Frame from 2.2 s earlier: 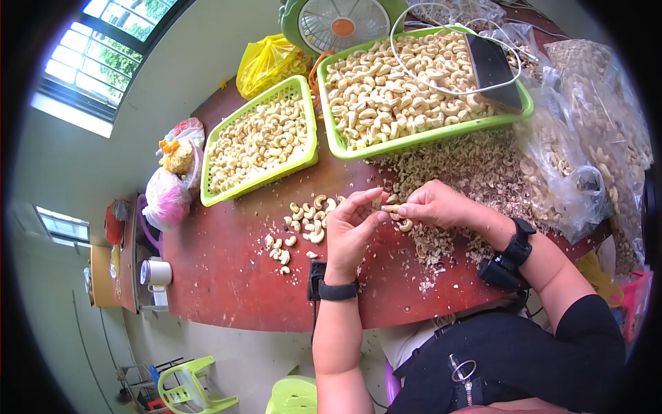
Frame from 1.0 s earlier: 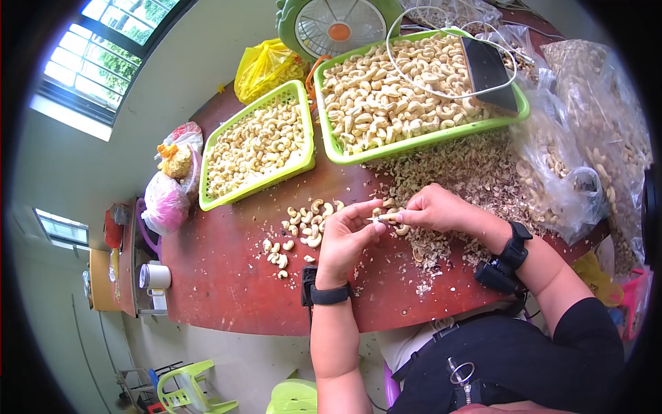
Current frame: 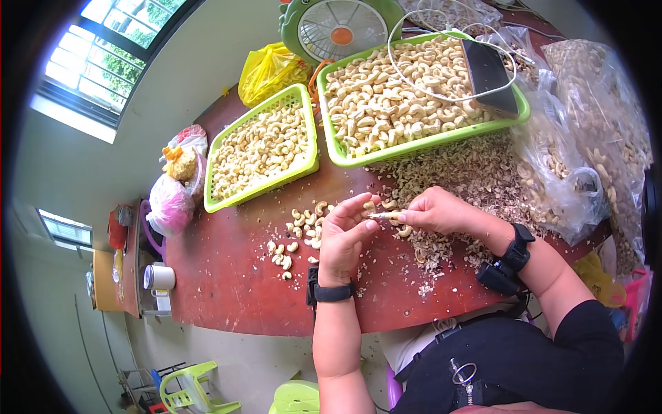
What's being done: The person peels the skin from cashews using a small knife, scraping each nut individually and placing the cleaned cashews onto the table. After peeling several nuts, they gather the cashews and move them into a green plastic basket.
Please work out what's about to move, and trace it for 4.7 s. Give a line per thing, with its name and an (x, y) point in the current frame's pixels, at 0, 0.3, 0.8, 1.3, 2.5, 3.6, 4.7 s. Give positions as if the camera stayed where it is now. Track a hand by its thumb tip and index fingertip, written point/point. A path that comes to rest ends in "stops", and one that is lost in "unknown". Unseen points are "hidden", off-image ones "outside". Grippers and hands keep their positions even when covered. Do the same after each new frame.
left hand: (375, 222)/(369, 195) (374, 223)/(371, 198) (373, 221)/(376, 207) (365, 214)/(359, 213) (377, 224)/(373, 199) (381, 228)/(380, 205) (381, 223)/(379, 210)

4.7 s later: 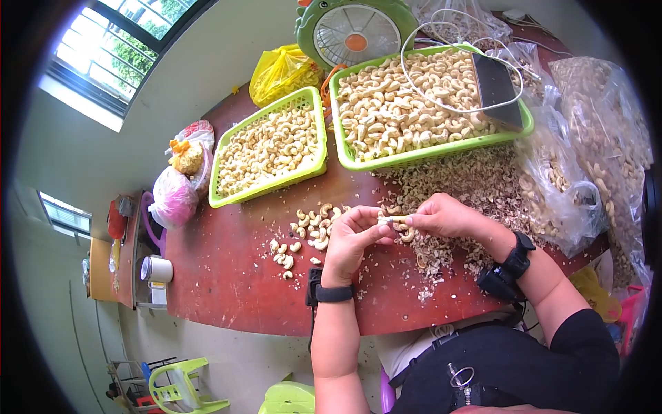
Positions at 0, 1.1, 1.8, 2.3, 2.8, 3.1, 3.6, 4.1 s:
small knife with wooden handle: (397, 218) (398, 209) hidden hidden (403, 200) (398, 209) stops
cashew nut: (383, 220) (383, 208) hidden hidden (375, 198) (379, 197) (376, 198) (374, 200)
left hand: (386, 226)/(385, 213) (390, 214)/(383, 204) (391, 209)/(372, 206) (362, 204)/(367, 210) (372, 209)/(372, 199) (378, 210)/(374, 200) (377, 212)/(373, 196) (377, 213)/(370, 194)
right hand: (406, 221)/(425, 237) (407, 213)/(421, 228) (401, 202)/(399, 216) (413, 191)/(424, 205) (413, 205)/(427, 221) (409, 213)/(421, 228) stops

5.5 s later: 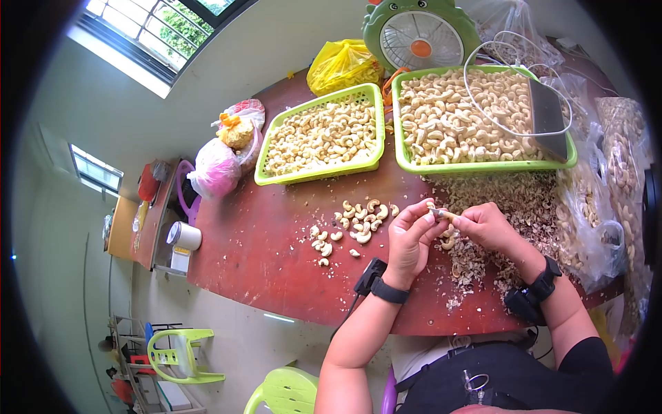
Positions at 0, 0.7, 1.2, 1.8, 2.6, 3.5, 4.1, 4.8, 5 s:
small knife with wooden handle: (446, 214) (448, 207) (446, 216) (451, 205) (457, 198) (454, 202) (451, 206) stops
left hand: (430, 217)/(430, 203) (427, 215)/(426, 204) (432, 217)/(419, 193) (425, 211)/(427, 208) (365, 163)/(361, 151) (423, 207)/(418, 201) (437, 213)/(436, 196) (434, 207)/(428, 194) (432, 207)/(428, 194)
right hand: (454, 220)/(462, 237) (458, 214)/(470, 231) (454, 222)/(459, 234) (458, 213)/(470, 229) (467, 206)/(479, 225) (465, 208)/(476, 227) (460, 212)/(469, 232) (458, 215)/(465, 236) (457, 215)/(464, 237)

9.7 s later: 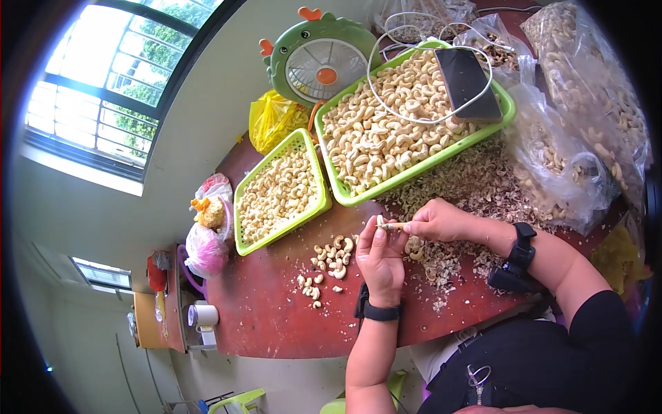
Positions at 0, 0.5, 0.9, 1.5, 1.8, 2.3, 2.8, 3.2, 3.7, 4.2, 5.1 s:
small knife with wooden handle: (394, 226) (397, 226) (395, 218) (395, 219) (395, 222) (393, 229) (395, 224) (395, 217) (396, 217) (396, 204) (394, 215)
left hand: (381, 233)/(376, 219) (382, 234)/(377, 225) (384, 232)/(379, 224) (372, 229)/(372, 222) (377, 231)/(371, 218) (375, 235)/(369, 223) (379, 232)/(373, 223) (366, 234)/(362, 217) (372, 232)/(375, 217) (338, 229)/(341, 224) (371, 239)/(368, 228)
right hand: (405, 228)/(422, 240) (405, 228)/(420, 240) (405, 222)/(421, 236) (403, 221)/(425, 236) (404, 224)/(422, 238) (403, 232)/(418, 244) (404, 226)/(422, 240) (404, 221)/(422, 235) (404, 221)/(422, 234) (409, 207)/(427, 222) (406, 218)/(426, 233)

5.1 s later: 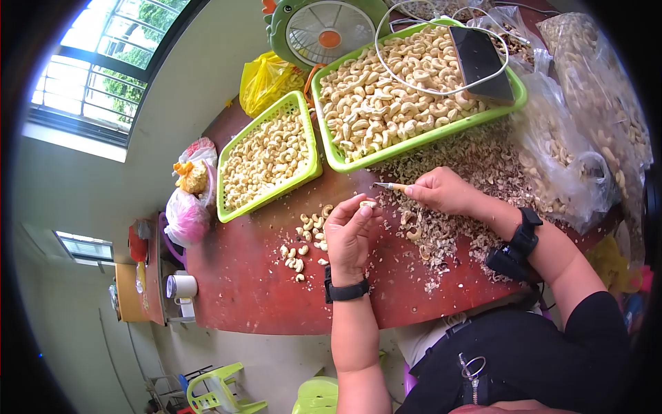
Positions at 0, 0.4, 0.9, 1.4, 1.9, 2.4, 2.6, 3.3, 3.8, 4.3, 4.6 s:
small knife with wooden handle: (393, 186) (391, 191) (390, 197) stops
cashew nut: (368, 204) (366, 203) (373, 197) (370, 193) (370, 195) (373, 191) (373, 192) (373, 194) stops
right hand: (406, 191)/(425, 209) (403, 194)/(424, 212) (401, 201)/(420, 218) stops

